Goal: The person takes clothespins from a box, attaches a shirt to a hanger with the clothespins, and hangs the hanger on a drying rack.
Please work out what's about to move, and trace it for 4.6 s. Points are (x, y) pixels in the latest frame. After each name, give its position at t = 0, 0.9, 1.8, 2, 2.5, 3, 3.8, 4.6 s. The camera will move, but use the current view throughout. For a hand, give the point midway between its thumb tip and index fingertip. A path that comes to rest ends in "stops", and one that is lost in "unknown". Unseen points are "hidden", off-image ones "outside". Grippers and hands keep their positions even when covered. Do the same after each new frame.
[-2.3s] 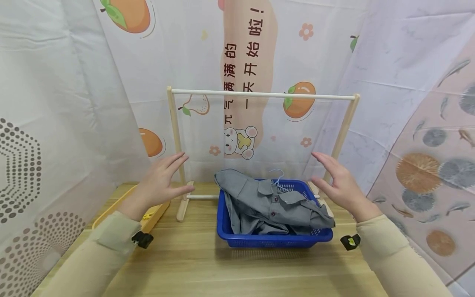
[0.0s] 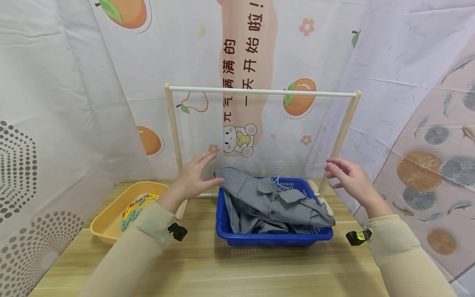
left hand: (217, 167) (226, 172) (231, 179) (233, 181) (233, 186) stops
right hand: (328, 163) (328, 175) (327, 191) (326, 195) (323, 205) (320, 213) (318, 221) (320, 218)

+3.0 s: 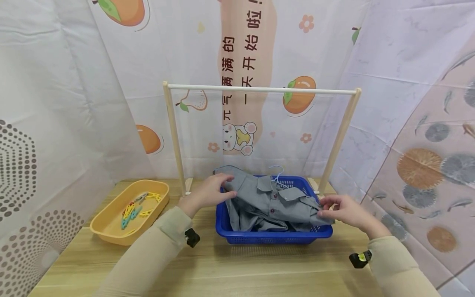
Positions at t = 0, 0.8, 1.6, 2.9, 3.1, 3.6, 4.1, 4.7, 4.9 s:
light blue clothes hanger: (276, 178) (277, 178) (278, 177) (278, 175) (278, 173) (279, 172) (278, 170) (278, 165) (278, 160)
right hand: (319, 211) (317, 220) (319, 217) (322, 216) (321, 218) (321, 216) (320, 212) (322, 205) (322, 201)

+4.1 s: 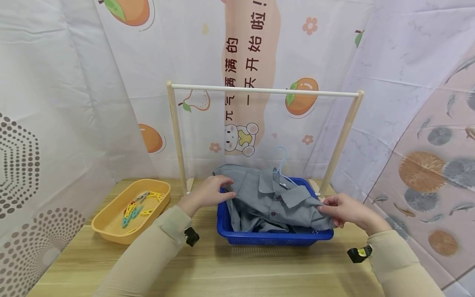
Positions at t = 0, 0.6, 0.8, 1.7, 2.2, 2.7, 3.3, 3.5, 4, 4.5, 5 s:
gray collared shirt: (271, 201) (272, 201) (273, 199) (272, 193) (272, 191) (270, 189) (268, 187) (267, 186) (262, 182) (256, 180) (249, 183)
light blue clothes hanger: (280, 171) (280, 166) (280, 161) (280, 148) (277, 144) (273, 141) (265, 136) (263, 135) (260, 130) (254, 126) (242, 131)
right hand: (322, 214) (324, 207) (324, 203) (331, 187) (329, 181) (325, 175) (320, 169) (318, 168) (314, 161) (306, 156) (295, 160)

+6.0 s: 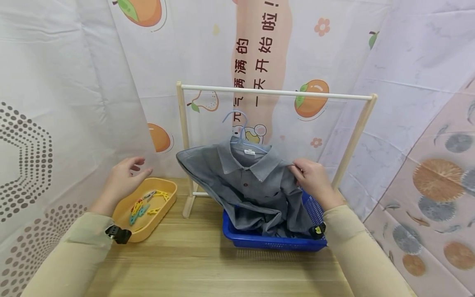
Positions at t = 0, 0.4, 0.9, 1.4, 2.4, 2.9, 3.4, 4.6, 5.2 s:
left hand: (143, 165) (141, 168) (140, 171) (141, 178) (134, 206) unknown

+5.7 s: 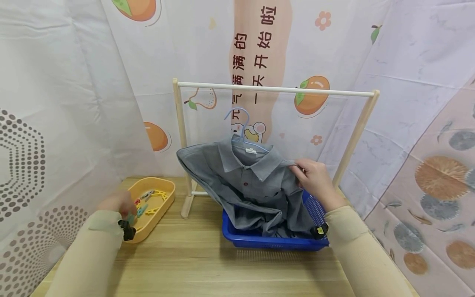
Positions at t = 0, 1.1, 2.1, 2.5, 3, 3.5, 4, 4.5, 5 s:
teal clothespin: (131, 219) (142, 199) (154, 175) (158, 171) (162, 165) (169, 160) (176, 156) (181, 154) (185, 152)
left hand: (128, 216) (137, 198) (150, 176) (152, 170) (156, 164) (163, 159) (168, 156) (171, 154) (176, 154)
right hand: (292, 169) (293, 170) (294, 169) (297, 169) (299, 168) stops

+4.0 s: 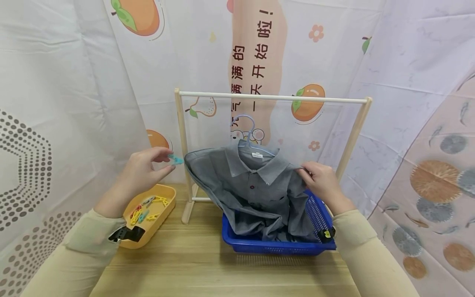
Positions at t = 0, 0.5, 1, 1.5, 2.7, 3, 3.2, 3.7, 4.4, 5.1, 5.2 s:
light blue clothes hanger: (249, 144) (248, 144) (249, 144) (249, 145) (247, 146) (247, 146) (246, 147) (245, 148) stops
teal clothespin: (177, 160) (182, 158) (186, 156) (191, 156) (196, 156) (197, 156) stops
left hand: (169, 161) (172, 159) (177, 158) (182, 159) (186, 159) (188, 159) (189, 160) (188, 159) (191, 161) stops

